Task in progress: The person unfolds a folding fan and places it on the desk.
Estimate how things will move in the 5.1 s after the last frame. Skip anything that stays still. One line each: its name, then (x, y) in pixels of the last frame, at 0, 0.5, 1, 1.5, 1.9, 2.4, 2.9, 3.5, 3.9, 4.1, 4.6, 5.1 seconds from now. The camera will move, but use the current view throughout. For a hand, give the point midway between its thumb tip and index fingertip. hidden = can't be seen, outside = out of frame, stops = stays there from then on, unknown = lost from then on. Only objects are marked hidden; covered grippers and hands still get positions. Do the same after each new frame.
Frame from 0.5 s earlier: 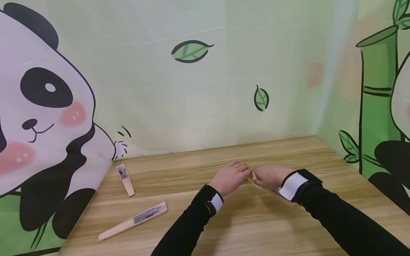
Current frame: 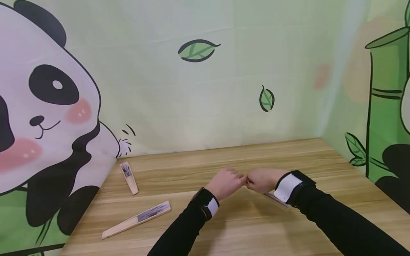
white folding fan with red blossoms: (264, 191) (249, 176) (234, 151) (226, 149) (225, 147) (224, 147) (223, 149) (224, 149) (224, 150) (223, 149) (223, 147) (224, 145)
left hand: (236, 177) (231, 175) (231, 165) (229, 161) (227, 157) (220, 152) (219, 153) stops
right hand: (243, 181) (238, 165) (231, 153) (221, 153) (221, 150) (219, 151) (219, 149) (219, 150) (219, 151) (219, 151) (221, 149) (224, 149)

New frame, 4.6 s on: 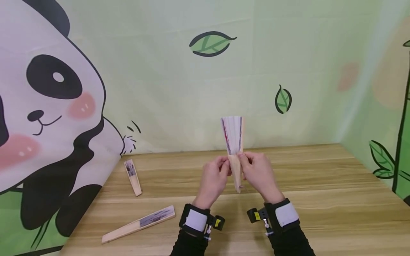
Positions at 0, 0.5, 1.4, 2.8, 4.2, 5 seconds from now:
white folding fan with red blossoms: (234, 151) (236, 149) (238, 144) (241, 140) (240, 130) (241, 129)
left hand: (227, 158) (227, 159) (227, 158) (226, 151) (218, 148) (217, 146)
right hand: (233, 154) (236, 154) (242, 150) (251, 147) (259, 144) (260, 143)

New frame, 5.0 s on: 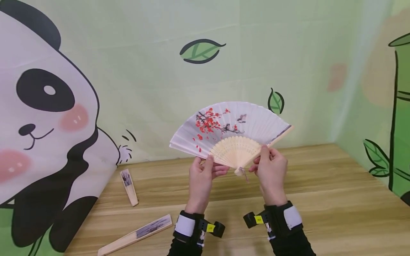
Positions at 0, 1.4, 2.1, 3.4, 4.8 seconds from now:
white folding fan with red blossoms: (234, 133) (242, 130) (247, 134) (296, 151) (310, 164)
left hand: (211, 151) (214, 154) (218, 155) (249, 172) (264, 175)
right hand: (254, 147) (263, 146) (268, 148) (314, 155) unknown

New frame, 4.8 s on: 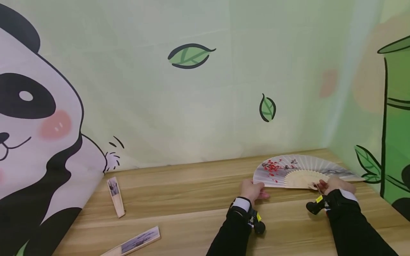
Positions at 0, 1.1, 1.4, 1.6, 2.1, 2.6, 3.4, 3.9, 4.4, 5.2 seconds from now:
white folding fan with gray and pink painting: (122, 249) (122, 249) (122, 249) (122, 249) (122, 249) (122, 249) (121, 247) (118, 253) (119, 254) (142, 235)
left hand: (256, 181) (249, 179) (243, 176) (234, 172) (212, 173) (175, 204) (136, 239) (115, 244) (119, 243) (140, 231)

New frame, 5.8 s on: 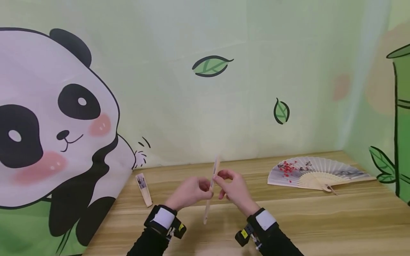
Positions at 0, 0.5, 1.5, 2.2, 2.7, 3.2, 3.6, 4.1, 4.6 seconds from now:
white folding fan with gray and pink painting: (211, 188) (233, 172) (237, 159) (238, 154) (238, 154) (240, 153) (239, 151) stops
left hand: (210, 188) (232, 170) (232, 157) (230, 156) (229, 157) (229, 157) (227, 156) stops
right hand: (211, 172) (226, 164) (233, 152) (238, 150) (239, 152) (242, 152) (243, 151) (246, 149) (249, 148)

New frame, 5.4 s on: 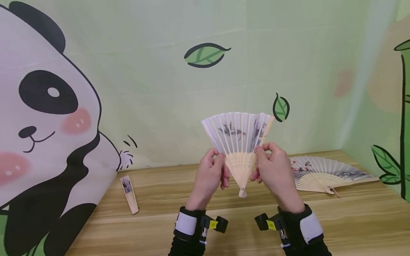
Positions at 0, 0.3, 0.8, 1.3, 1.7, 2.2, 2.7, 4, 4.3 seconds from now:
white folding fan with gray and pink painting: (240, 148) (241, 146) (240, 143) (239, 140) (239, 137) (236, 135) (234, 135) (238, 132) (239, 131)
left hand: (222, 154) (221, 152) (217, 151) (215, 150) (213, 150) (207, 149) stops
right hand: (249, 147) (251, 146) (254, 145) (256, 144) (258, 143) (257, 141) (257, 142) (265, 142) (267, 142)

